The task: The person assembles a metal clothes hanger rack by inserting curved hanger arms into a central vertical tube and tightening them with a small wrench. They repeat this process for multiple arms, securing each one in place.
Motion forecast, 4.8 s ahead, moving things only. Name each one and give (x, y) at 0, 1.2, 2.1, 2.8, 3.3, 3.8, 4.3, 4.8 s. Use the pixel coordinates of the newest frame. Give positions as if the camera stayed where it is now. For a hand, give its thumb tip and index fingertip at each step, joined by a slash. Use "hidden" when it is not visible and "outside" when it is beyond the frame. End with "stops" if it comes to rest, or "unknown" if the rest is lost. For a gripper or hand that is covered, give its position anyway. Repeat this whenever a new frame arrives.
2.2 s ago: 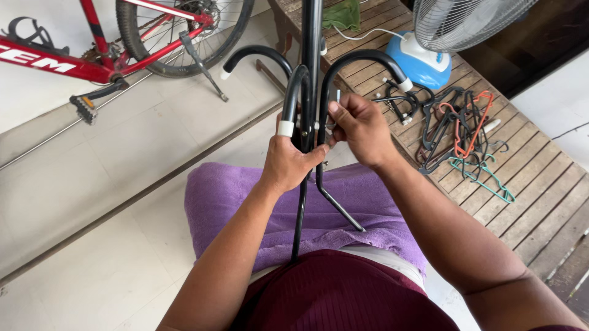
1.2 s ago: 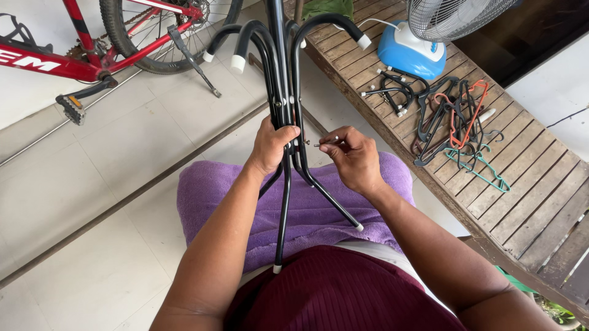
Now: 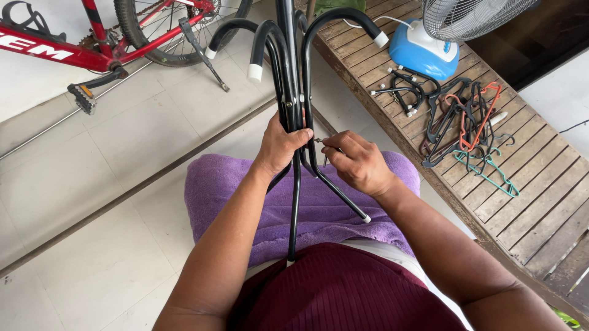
black metal rack pole with curved arms: (293, 78) (293, 81) (293, 80) (282, 82) (293, 80) (277, 77) (284, 78) (274, 77)
small silver Allen wrench: (326, 149) (326, 122) (331, 127) (320, 143) (327, 133) (320, 146) (320, 129) (318, 145)
left hand: (312, 133)/(306, 126) (312, 133)/(305, 122) (312, 135)/(305, 127) (305, 127)/(299, 121) (312, 134)/(306, 126) (302, 126)/(295, 120) (307, 132)/(301, 121) (301, 125)/(293, 118)
right hand: (328, 151)/(328, 153) (327, 131)/(329, 113) (326, 135)/(328, 134) (319, 154)/(331, 134) (324, 113)/(327, 112) (318, 171)/(325, 168) (316, 116)/(323, 108) (313, 169)/(325, 166)

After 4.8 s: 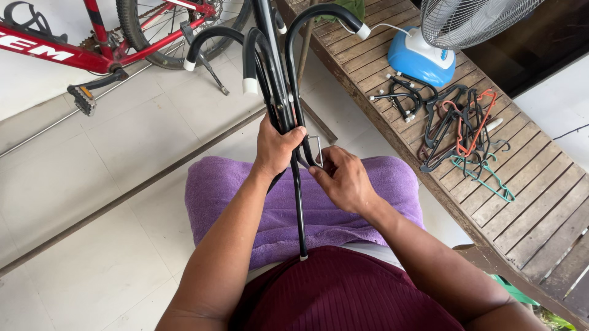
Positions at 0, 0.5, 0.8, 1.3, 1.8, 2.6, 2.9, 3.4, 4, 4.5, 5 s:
black metal rack pole with curved arms: (278, 81) (283, 80) (278, 81) (279, 81) (285, 82) (273, 85) (278, 85) (282, 60) (305, 18) (272, 21) (279, 50)
small silver Allen wrench: (319, 148) (321, 132) (314, 138) (317, 142) (318, 136) (309, 148) (313, 156) (321, 140) (332, 88) (332, 72) (372, 28)
left hand: (304, 128)/(295, 122) (306, 136)/(301, 125) (303, 130)/(295, 126) (304, 135)/(299, 125) (306, 136)/(300, 128) (298, 138)/(295, 132) (301, 136)/(297, 129) (306, 124)/(308, 118) (327, 76)/(321, 65) (315, 73)/(308, 64) (307, 91)/(288, 82)
right hand: (315, 172)/(326, 169) (318, 116)/(326, 111) (320, 134)/(324, 154) (314, 146)/(326, 132) (318, 117)/(325, 114) (305, 155)/(327, 150) (311, 141)/(317, 173) (319, 137)/(332, 151) (335, 86)/(334, 100) (341, 73)/(334, 86) (354, 52)/(366, 47)

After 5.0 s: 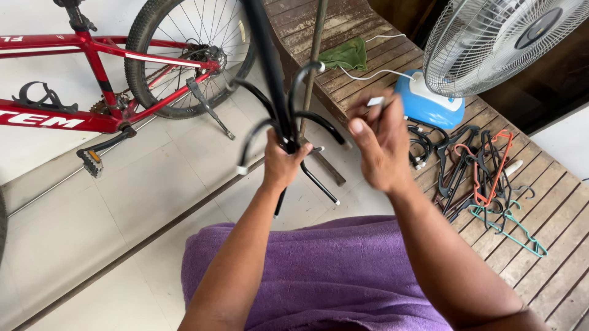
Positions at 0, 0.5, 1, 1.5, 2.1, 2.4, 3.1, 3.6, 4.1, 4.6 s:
black metal rack pole with curved arms: (279, 106) (326, 136) (320, 141) (321, 141) (318, 142) (320, 142) (322, 160) (314, 160) (318, 157) (331, 144)
small silver Allen wrench: (375, 102) hidden hidden hidden (448, 146) (455, 110) (413, 113) (400, 123) (457, 93) (431, 112)
curved black hanger arm with white tips: (410, 138) (410, 138) (410, 138) (410, 138) (422, 124) (414, 103) (369, 111) (359, 116) (363, 122) (376, 110)
left hand: (310, 144)/(290, 135) (293, 194)/(282, 168) (337, 139)/(325, 128) (333, 138)/(324, 134) (332, 139)/(323, 134) (332, 137)/(323, 126) (345, 156)/(332, 139) (338, 157)/(328, 152) (342, 157)/(334, 153) (354, 145)/(344, 143)
right hand: (357, 127)/(370, 119) (320, 120)/(325, 123) (298, 162)/(304, 151) (418, 154)/(434, 156) (435, 150)/(446, 152) (433, 114)/(452, 116) (393, 114)/(414, 111) (382, 122)/(406, 120) (428, 108)/(445, 107) (383, 152)/(385, 150)

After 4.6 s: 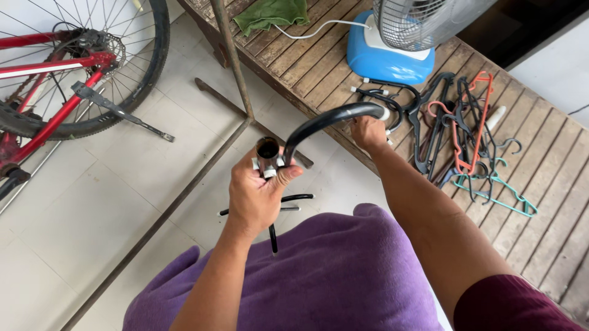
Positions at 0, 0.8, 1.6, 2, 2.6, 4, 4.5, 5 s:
black metal rack pole with curved arms: (270, 170) (268, 176) (257, 185) (258, 182) (259, 182) (259, 165) (294, 132) (330, 106)
small silver Allen wrench: (406, 98) (357, 145) (322, 151) (319, 149) (319, 157) (342, 122) (356, 123) (366, 123)
curved black hanger arm with white tips: (320, 120) (320, 121) (297, 141) (299, 132) (302, 138) (296, 92) (339, 52) (381, 32)
small metal screw: hidden (319, 154) (285, 177) (285, 174) (287, 179) (284, 144) (320, 113) (322, 112)
left hand: (302, 168)/(290, 162) (301, 170)/(288, 165) (287, 185)/(284, 174) (290, 184)/(282, 172) (287, 180)/(281, 169) (289, 159)/(277, 152) (327, 130)/(308, 134) (363, 103)/(340, 106)
right hand: (354, 124)/(357, 120) (327, 157)/(353, 156) (288, 177)/(302, 159) (287, 163)/(313, 167) (296, 177)/(308, 172) (318, 140)/(336, 138) (379, 134)/(383, 129) (381, 132)/(375, 126)

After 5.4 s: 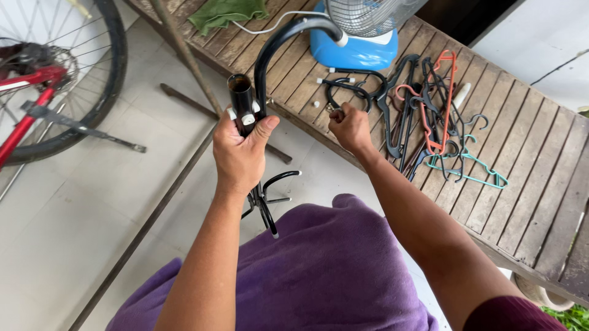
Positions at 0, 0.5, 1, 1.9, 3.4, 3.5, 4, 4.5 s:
black metal rack pole with curved arms: (247, 120) (194, 186) (209, 191) (233, 178) (218, 192) (219, 188) stops
small silver Allen wrench: (337, 110) (262, 145) (265, 170) (278, 169) hidden hidden (253, 171) (250, 176)
curved black hanger arm with white tips: (278, 39) (173, 84) (235, 133) (268, 118) (251, 125) (251, 118) (254, 116) (256, 120)
small metal screw: (271, 101) (194, 149) hidden hidden hidden hidden hidden hidden
small metal screw: (329, 109) (226, 167) (229, 179) (255, 175) hidden hidden hidden hidden
left hand: (277, 116)/(262, 121) (195, 161)/(203, 163) (239, 188)/(237, 175) (256, 178)/(247, 174) (238, 185)/(231, 175) (239, 183)/(234, 174) (242, 180)/(234, 172) (244, 184)/(234, 175)
right hand: (337, 121)/(339, 122) (238, 163)/(256, 162) (237, 182)/(246, 181) (261, 162)/(270, 176) (276, 163)/(281, 175) (281, 164)/(281, 174) (253, 178)/(251, 170) (251, 178)/(250, 172)

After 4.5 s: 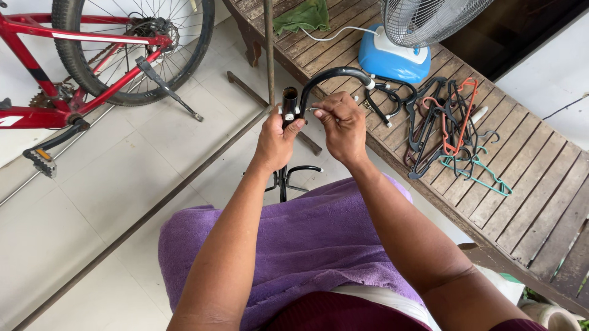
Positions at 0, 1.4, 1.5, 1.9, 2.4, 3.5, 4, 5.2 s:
small silver Allen wrench: (314, 109) (319, 122) (317, 124) (318, 122) (313, 111) (315, 107) (318, 117) (312, 111)
right hand: (314, 111)/(314, 107) (313, 111)/(312, 107) (313, 109)/(312, 108) (321, 127)/(317, 112) (317, 90)/(314, 98) (314, 87)/(313, 92) (314, 136)/(320, 142) (321, 106)/(319, 132)

